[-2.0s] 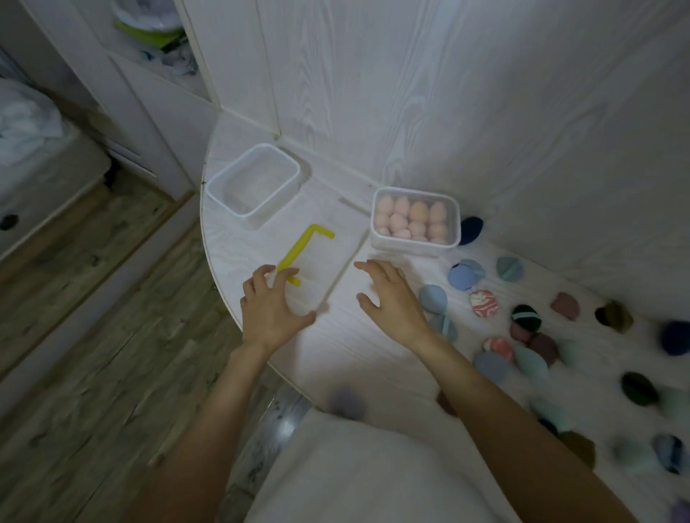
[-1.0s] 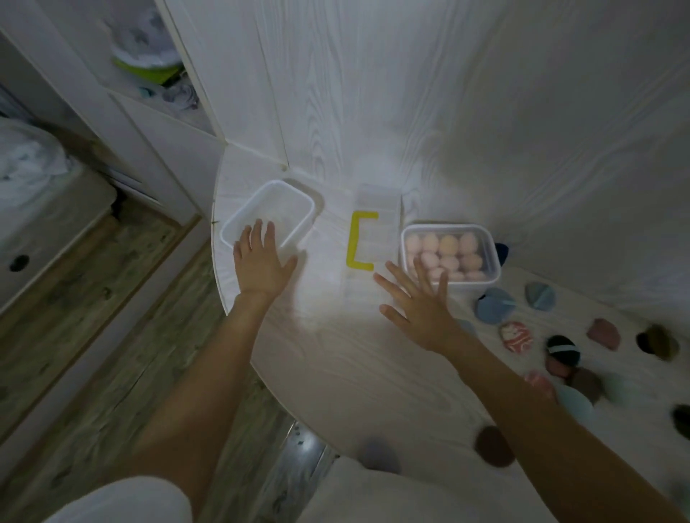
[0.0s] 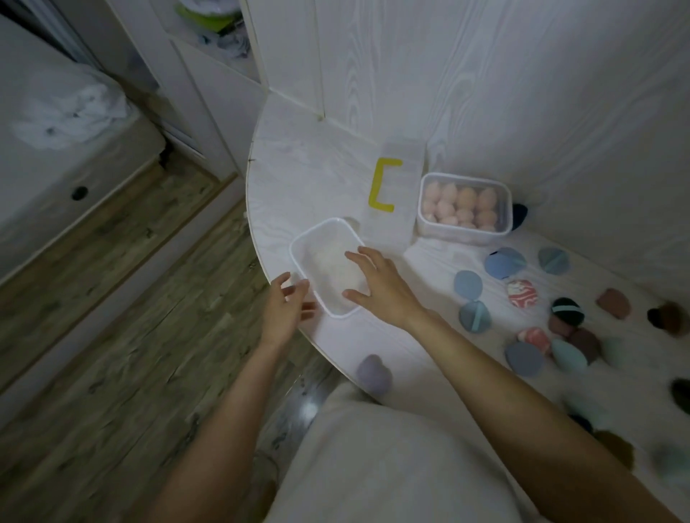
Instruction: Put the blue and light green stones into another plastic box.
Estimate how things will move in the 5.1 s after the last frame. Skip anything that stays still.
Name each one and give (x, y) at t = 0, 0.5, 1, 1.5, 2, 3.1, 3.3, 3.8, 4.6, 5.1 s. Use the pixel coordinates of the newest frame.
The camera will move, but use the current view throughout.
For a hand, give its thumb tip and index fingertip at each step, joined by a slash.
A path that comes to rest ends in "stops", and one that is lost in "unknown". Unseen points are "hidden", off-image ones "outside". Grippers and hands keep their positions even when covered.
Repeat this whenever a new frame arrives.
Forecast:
clear box with white-rimmed hinged lid: (333, 266) (349, 279) (360, 284) (419, 300) (422, 295) stops
light green egg-shaped stone: (568, 356) (568, 356) (568, 356) (568, 356) (568, 356) (568, 356) (574, 362) (433, 313) (387, 324) (400, 320)
light green egg-shaped stone: (583, 408) (583, 408) (583, 408) (583, 408) (583, 408) (583, 408) (583, 408) (583, 366) (435, 315) (416, 316)
left hand: (306, 278)/(293, 273) (333, 290)/(321, 301) (291, 266)/(316, 276) (381, 306)/(373, 276) (389, 302)/(375, 282) (544, 370)/(555, 346) (555, 361)/(572, 341) (425, 325)/(437, 303) (388, 338)/(396, 317) (405, 332)/(409, 296)
right hand: (345, 289)/(347, 253) (361, 335)/(365, 269) (383, 321)/(378, 271) (480, 244)/(468, 256) (459, 250)/(478, 236) (620, 444)/(618, 426) (613, 427)/(610, 405) (600, 374)/(598, 341) (438, 323)/(432, 301) (419, 308)/(427, 306)

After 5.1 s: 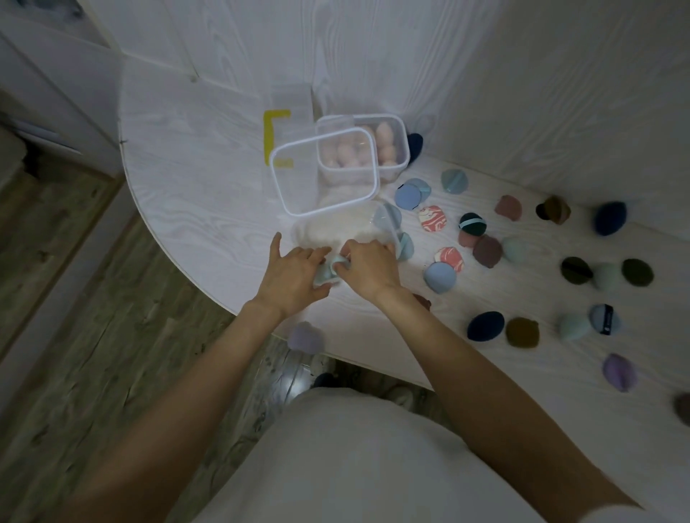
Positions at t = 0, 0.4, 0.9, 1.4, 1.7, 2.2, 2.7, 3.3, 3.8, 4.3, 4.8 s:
light green egg-shaped stone: (339, 264) (343, 266) (344, 265) (345, 265) (345, 269) (346, 267) (347, 270) hidden hidden (356, 276) (356, 276)
light green egg-shaped stone: (513, 250) (513, 250) (454, 244) (388, 237) (362, 254) (366, 263) (370, 270) stops
dark blue egg-shaped stone: (485, 326) (485, 326) (485, 326) (485, 326) (485, 326) (485, 326) (483, 323) (390, 238) (346, 247) (352, 251) (363, 252)
left hand: (330, 281)/(327, 247) (337, 280)/(333, 256) (357, 276)/(341, 262) (359, 277)/(342, 257) (357, 277)/(342, 261) (354, 277)/(344, 256) (343, 288)/(353, 263) (343, 291)/(353, 267) (341, 292)/(348, 269) (349, 286)/(349, 242) (367, 285)/(364, 246)
right hand: (337, 255)/(347, 252) (406, 257)/(398, 248) (512, 260)/(508, 233) (395, 240)/(391, 220) (362, 250)/(367, 239) (361, 247)/(364, 246) (468, 323)/(488, 294) (397, 243)/(387, 218) (347, 252)/(345, 234) (360, 255)/(358, 225) (411, 262)/(403, 250)

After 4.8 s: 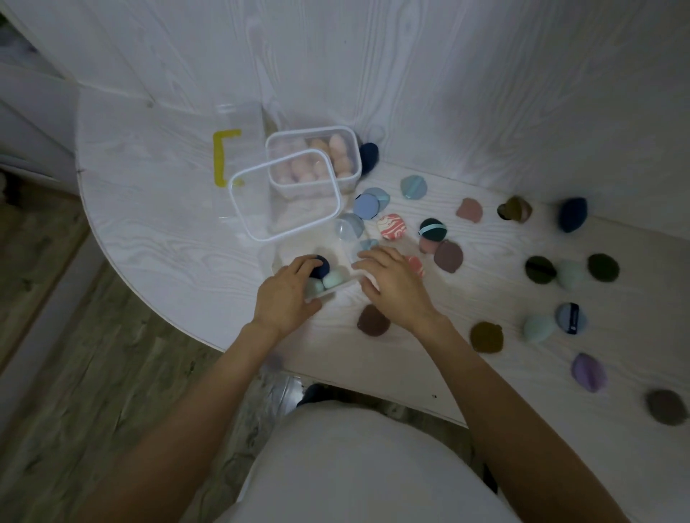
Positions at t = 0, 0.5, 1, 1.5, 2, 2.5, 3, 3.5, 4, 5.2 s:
light green egg-shaped stone: (538, 328) (538, 328) (538, 328) (538, 328) (538, 328) (496, 308) (447, 286) hidden hidden (371, 285)
dark blue egg-shaped stone: (318, 266) (312, 267) (311, 265) (314, 267) (320, 268) (330, 272) (334, 274) (334, 274) (336, 274) (338, 280)
dark blue egg-shaped stone: (368, 157) (366, 159) (357, 219) (329, 259) (342, 262) (353, 265) (356, 267) (353, 266) (350, 266) (357, 269)
left hand: (323, 300)/(318, 261) (318, 307)/(322, 266) (318, 305)/(317, 263) (318, 301)/(314, 249) (339, 298)/(339, 251) (352, 301)/(348, 258) (359, 302)/(349, 259) (352, 305)/(350, 256) (354, 306)/(351, 253) (351, 302)/(337, 265)
right hand: (363, 274)/(356, 262) (365, 171)/(358, 146) (361, 227)/(342, 215) (339, 258)/(333, 256) (357, 265)/(346, 245) (517, 333)/(522, 316) (447, 293)/(446, 273) (372, 269)/(373, 272) (371, 261)/(370, 269) (371, 278)/(376, 272)

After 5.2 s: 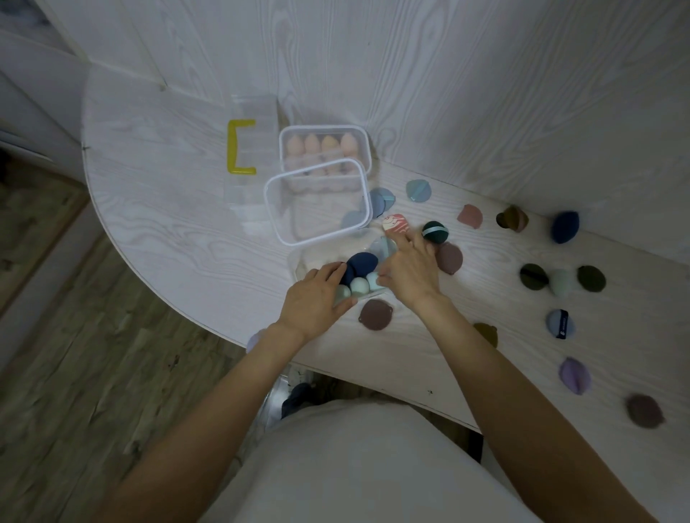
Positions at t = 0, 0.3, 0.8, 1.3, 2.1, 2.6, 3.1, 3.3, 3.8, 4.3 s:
light green egg-shaped stone: (562, 283) (562, 283) (562, 283) (562, 283) (562, 283) (562, 283) (562, 283) (562, 283) (562, 283) (533, 278)
lavender egg-shaped stone: (256, 341) (256, 341) (256, 341) (256, 341) (348, 241) (338, 256) (342, 252) (343, 250) (347, 251) (350, 252)
left hand: (357, 294)/(344, 258) (356, 294)/(342, 257) (342, 290)/(338, 261) (251, 308)/(253, 286) (353, 311)/(335, 261) (349, 306)/(334, 267) (340, 305)/(333, 263) (339, 306)/(331, 262) (377, 278)/(376, 259) (553, 304)/(561, 282)
right hand: (375, 273)/(380, 268) (380, 268)/(381, 260) (380, 274)/(372, 259) (290, 348)/(286, 328) (351, 254)/(353, 237) (347, 255)/(344, 257) (344, 258)/(344, 266) (347, 254)/(340, 247) (442, 287)/(443, 266) (573, 364)/(588, 342)

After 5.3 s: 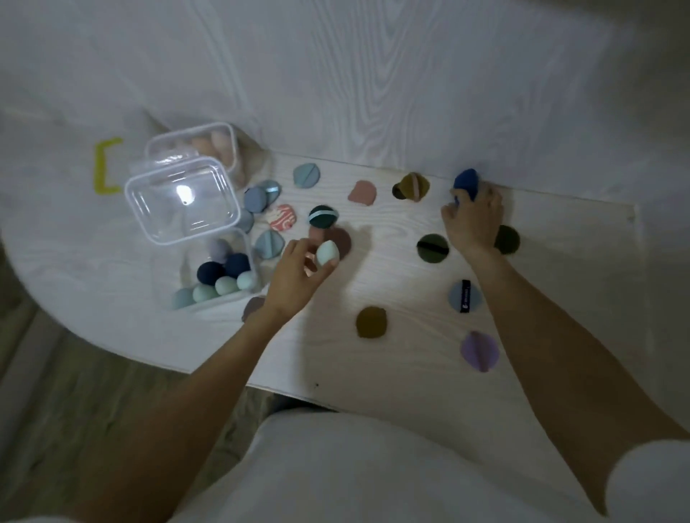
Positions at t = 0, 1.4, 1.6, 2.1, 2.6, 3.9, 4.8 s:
clear box with white-rimmed hinged lid: (205, 270) (205, 270) (205, 270) (205, 270) (205, 270) (205, 270) (180, 289)
light green egg-shaped stone: (327, 253) (91, 236) (100, 242) (130, 262) (153, 269) (106, 283) (106, 283)
dark blue egg-shaped stone: (466, 184) (148, 262) (158, 274) (158, 288) (152, 292) (121, 302) (121, 302)
lavender egg-shaped stone: (219, 250) (219, 250) (219, 250) (219, 250) (219, 250) (211, 262) (171, 269)
left hand: (335, 260)/(323, 248) (128, 242)/(121, 226) (140, 249)/(132, 231) (170, 272)/(176, 266) (187, 274)/(191, 268) (163, 273)/(131, 248) (162, 309)/(130, 272)
right hand: (450, 205)/(458, 191) (173, 276)/(167, 257) (185, 279)/(174, 265) (186, 292)/(194, 299) (190, 290)/(196, 293) (225, 268)/(220, 269) (204, 322)/(215, 267)

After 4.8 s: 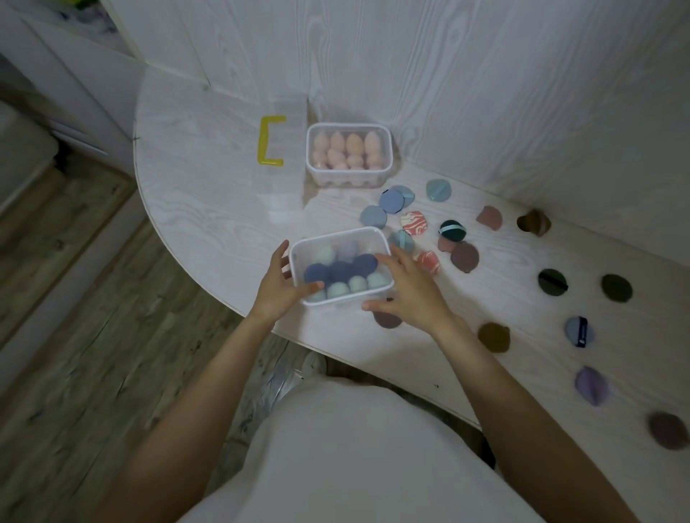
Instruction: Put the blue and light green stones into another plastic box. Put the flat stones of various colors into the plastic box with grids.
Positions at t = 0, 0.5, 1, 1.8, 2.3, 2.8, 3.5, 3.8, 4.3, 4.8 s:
clear grid box with yellow handle: (282, 149) (282, 149) (282, 149) (282, 149) (282, 149) (290, 180) (273, 236) (285, 238) (295, 245) (319, 252)
clear box with white-rimmed hinged lid: (342, 267) (333, 265) (333, 261) (344, 164) (349, 121) stops
left hand: (322, 283)/(288, 241) (314, 282)/(283, 244) (313, 277)/(286, 245) (297, 180)/(295, 164) (306, 131)/(304, 122) (274, 208)/(252, 185) (281, 280)/(221, 221) (281, 300)/(254, 227) (281, 290)/(273, 236) (244, 240)/(261, 215)
right hand: (362, 303)/(375, 255) (357, 290)/(362, 247) (366, 262)/(374, 250) (385, 180)/(387, 176) (382, 135)/(391, 128) (294, 194)/(313, 183) (261, 246)/(284, 231) (279, 230)/(297, 235) (300, 234)/(313, 242) (342, 240)/(373, 213)

